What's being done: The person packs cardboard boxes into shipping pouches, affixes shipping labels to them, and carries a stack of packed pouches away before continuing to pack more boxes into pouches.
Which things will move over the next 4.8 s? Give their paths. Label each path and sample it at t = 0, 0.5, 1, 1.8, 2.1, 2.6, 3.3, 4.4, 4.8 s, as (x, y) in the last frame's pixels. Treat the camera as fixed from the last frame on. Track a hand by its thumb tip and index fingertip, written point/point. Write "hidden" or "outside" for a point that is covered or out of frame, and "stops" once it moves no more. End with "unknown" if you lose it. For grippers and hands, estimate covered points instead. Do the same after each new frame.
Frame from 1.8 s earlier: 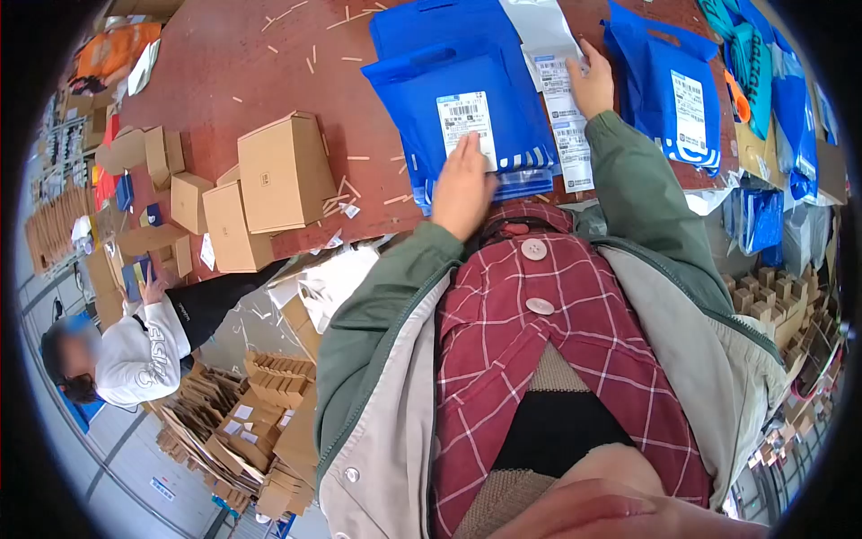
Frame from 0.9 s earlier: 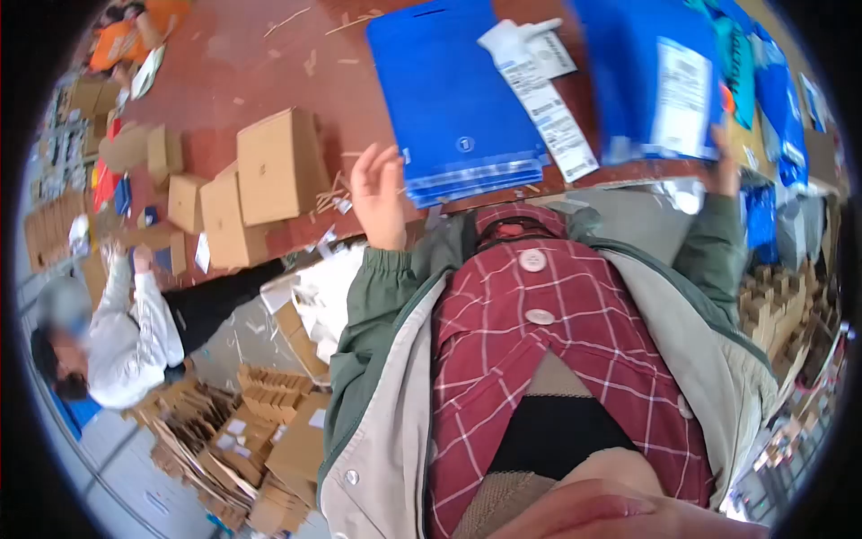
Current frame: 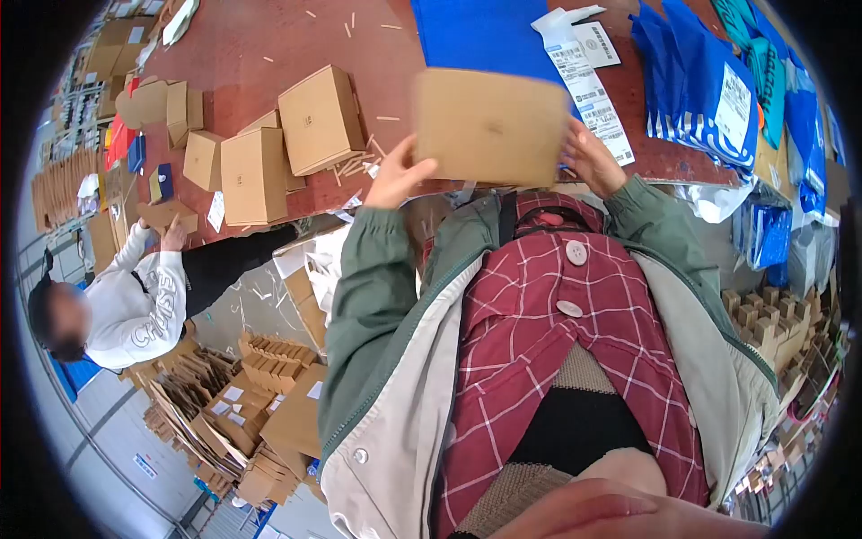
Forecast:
blue shipping pouch: (485, 38) (488, 69) (505, 54) (504, 44) (502, 49) (502, 76) (495, 87) (494, 96) (492, 88)
small cardboard box: (490, 128) (602, 169) (573, 164) (560, 148) (556, 152) hidden hidden hidden hidden
left hand: (435, 160)/(429, 134) (491, 123)/(499, 111) (511, 108)/(519, 85) (506, 100)/(511, 76) (540, 105)/(550, 82) (520, 163)/(535, 135) (464, 174)/(450, 153) (375, 264)/(373, 259) (454, 169)/(481, 150)
right hand: (575, 135)/(557, 115) (658, 190)/(643, 176) (623, 182)/(600, 177) (609, 165)/(588, 162) (587, 156)/(573, 156) (540, 127)/(534, 117) (535, 162)/(532, 153) (580, 141)/(571, 123) (573, 146)/(544, 135)

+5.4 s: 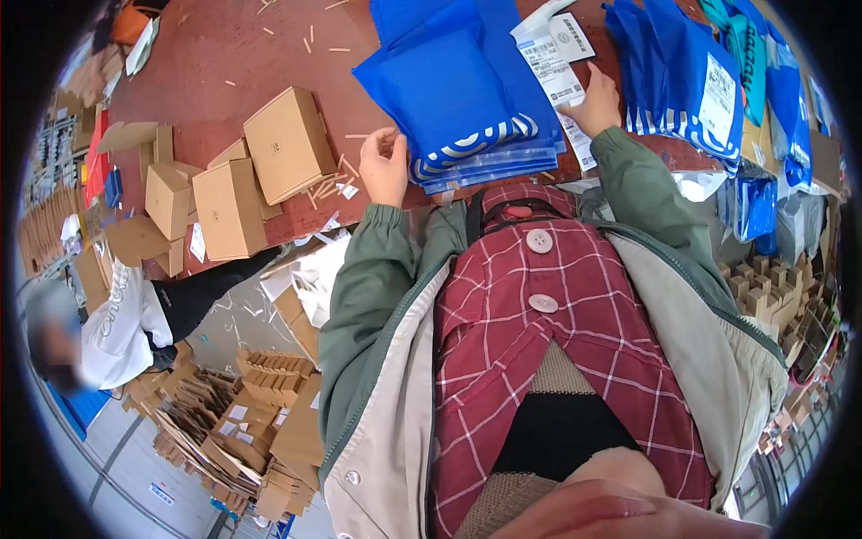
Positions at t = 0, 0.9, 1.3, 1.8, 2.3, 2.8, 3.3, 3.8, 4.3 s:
blue shipping pouch: (438, 94) (439, 99) (436, 101) (435, 94) (717, 100) stops
blue shipping pouch: (505, 54) (505, 54) (505, 54) (505, 54) (505, 54) (505, 54) (505, 54) (463, 62) (474, 55)
small cardboard box: (288, 144) (288, 144) (288, 144) (288, 144) (288, 144) (285, 145) (362, 98) (579, 170) (542, 179)
strip of shipping labels: (559, 84) (556, 105) (578, 86) (567, 82) stops
white shipping label: (550, 65) (392, 59) (442, 108) (438, 113) (737, 99) stops
left hand: (406, 141)/(397, 132) (352, 66)/(362, 67) (503, 162)/(484, 124) (422, 117)/(406, 110) (469, 132)/(460, 103) (283, 164)/(301, 161) (342, 144)/(324, 131) (467, 128)/(474, 114) (468, 112)/(479, 95)
right hand: (564, 99)/(586, 71) (580, 114)/(578, 105) outside (481, 121)/(488, 93) (770, 143)/(756, 131) (672, 129)/(683, 109) (542, 160)/(539, 113) (635, 186)/(616, 178) (596, 172)/(577, 170)

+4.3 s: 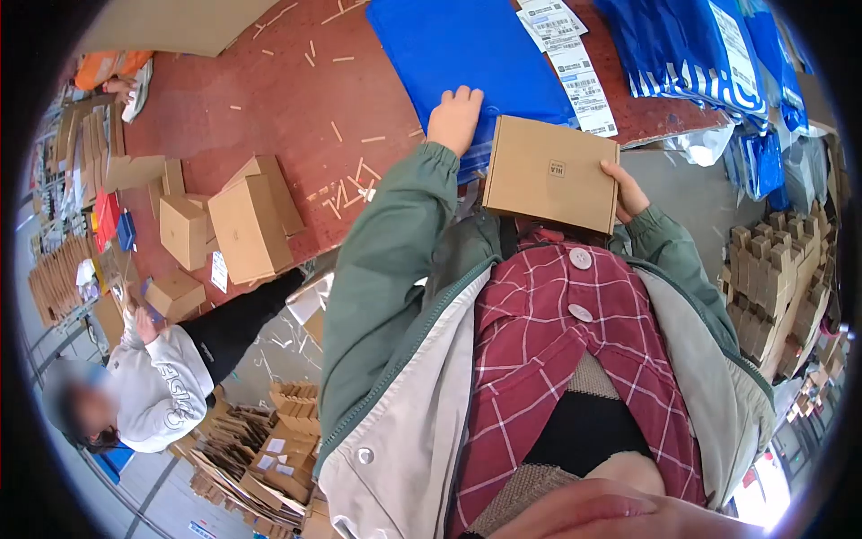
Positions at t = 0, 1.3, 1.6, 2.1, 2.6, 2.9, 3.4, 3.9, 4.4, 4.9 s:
blue shipping pouch: (465, 61) (469, 99) (457, 113) (459, 120) (463, 121) (454, 103) (476, 110) (459, 113) stops
strip of shipping labels: (572, 67) (572, 67) (572, 67) (572, 67) (572, 67) (572, 67) (575, 65) (561, 76) (542, 94) (576, 76)
white shipping label: hidden hidden hidden hidden hidden hidden hidden (546, 40) (520, 103) (332, 113)
left hand: (468, 118)/(476, 99) (451, 190)/(427, 148) (530, 176)/(528, 145) (519, 204)/(515, 199) (425, 199)/(436, 167) (435, 186)/(437, 173) (420, 158)/(411, 153) (503, 232)/(481, 238) (509, 83)/(504, 78) (292, 157)/(306, 152)
right hand: (604, 160)/(584, 161) (519, 172)/(517, 167) (552, 177)/(558, 165) (529, 160)/(535, 167) (559, 156)/(523, 148) (554, 132)/(546, 126) (563, 71)/(585, 55) (552, 35)/(561, 27) (544, 101)/(538, 85) (523, 134)/(509, 102)

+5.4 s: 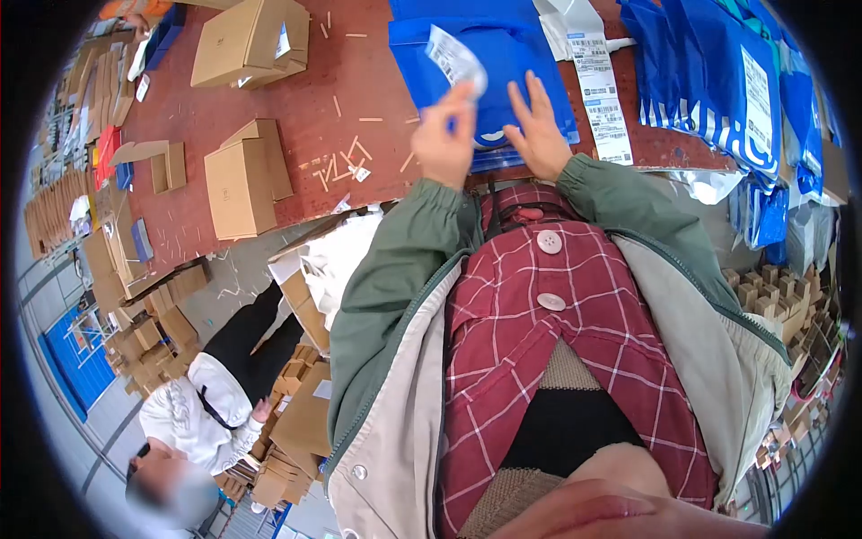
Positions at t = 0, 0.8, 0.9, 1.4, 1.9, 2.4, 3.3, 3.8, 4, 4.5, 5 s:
blue shipping pouch: (465, 81) (470, 79) (505, 46) (775, 99) (770, 88) stops
blue shipping pouch: (465, 8) (465, 8) (465, 8) (465, 8) (465, 8) (465, 8) (465, 36) (405, 44) (366, 63) (467, 72) (453, 70)
small cardboard box: (240, 189) (240, 189) (240, 189) (240, 189) (243, 182) (544, 103) (552, 145) (506, 115) (483, 128) (534, 141) hidden
white shipping label: (457, 62) (484, 103) (507, 80) (786, 110) (792, 101) stops
left hand: (468, 103)/(456, 99) (467, 105)/(451, 93) (489, 103)/(469, 78) (368, 149)/(360, 139) (247, 214)/(256, 203) (459, 89)/(479, 100) (496, 92)/(495, 73) (474, 96)/(476, 73) (448, 75)/(448, 50) (518, 121)/(532, 97) (502, 131)/(511, 112)
right hand: (508, 128)/(516, 86) (513, 116)/(525, 75) (547, 115)/(568, 50) (795, 160)/(802, 140) (645, 121)/(638, 99) (620, 107)/(589, 101) (607, 164)/(584, 160) (520, 121)/(514, 121) (518, 134)/(515, 127) (530, 122)/(517, 122) (495, 127)/(488, 115)

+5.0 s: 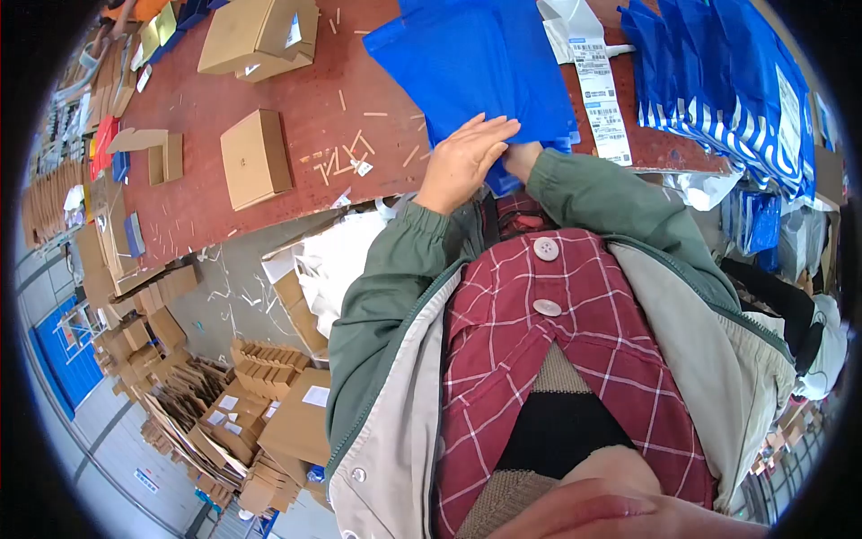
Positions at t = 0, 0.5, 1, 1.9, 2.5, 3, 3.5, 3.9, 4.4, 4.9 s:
blue shipping pouch: (451, 74) (443, 79) (437, 92) (440, 103) (422, 88) (447, 83) (461, 58) (461, 58) (430, 92) (474, 79)
strip of shipping labels: (595, 84) (595, 84) (595, 84) (595, 84) (595, 84) (585, 58) (570, 83) (575, 118) (567, 79) (571, 65)
white shipping label: hidden hidden hidden hidden hidden (586, 62) (568, 99) (505, 71) (445, 105) (460, 93)
left hand: (498, 140)/(508, 121) (454, 164)/(447, 155) (432, 168)/(403, 136) (380, 265)/(376, 259) (411, 165)/(420, 147) (403, 129)/(392, 124) (570, 127)/(571, 105) (461, 58)/(463, 64) (501, 161)/(490, 126) (444, 99)/(425, 85)
right hand: (490, 137)/(484, 125) (478, 121)/(470, 114) (508, 165)/(508, 153) (527, 138)/(529, 143) (531, 128)/(508, 120) (562, 82)/(590, 61) (581, 125)/(584, 117) (585, 121)/(581, 114) (586, 110)/(599, 83) (506, 116)/(522, 70)

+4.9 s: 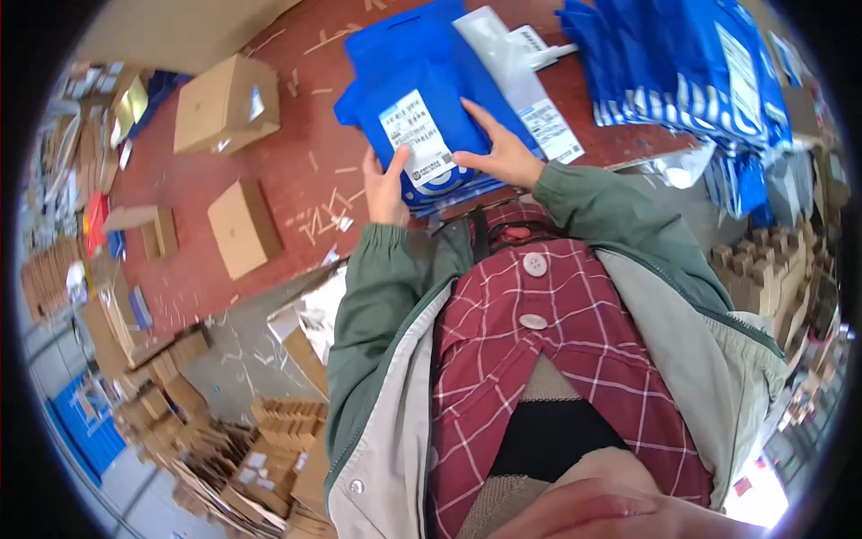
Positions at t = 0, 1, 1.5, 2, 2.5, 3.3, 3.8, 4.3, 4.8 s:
blue shipping pouch: (418, 128) (714, 45) stops
blue shipping pouch: (438, 40) (438, 40) (438, 40) (424, 94) (425, 94) (430, 86) (428, 92) (390, 102) (402, 106)
small cardboard box: (244, 228) (243, 229) (261, 201) (541, 154) (520, 188) (497, 181) (497, 174) (469, 158) (480, 161)
left hand: (402, 146)/(384, 135) (241, 262)/(257, 255) (277, 235)/(277, 230) (449, 150)/(455, 140) (437, 158)/(450, 138) (447, 129)/(449, 111) (466, 155)/(470, 128) (443, 149)/(448, 123) (455, 161)/(462, 139)
right hand: (461, 151)/(468, 101) (749, 132)/(759, 105) (530, 163)/(510, 132) (607, 158)/(584, 156) (579, 182)/(562, 185) (555, 175)/(538, 175) (511, 168)/(503, 168) (467, 150)/(468, 146) (478, 146)/(470, 149)

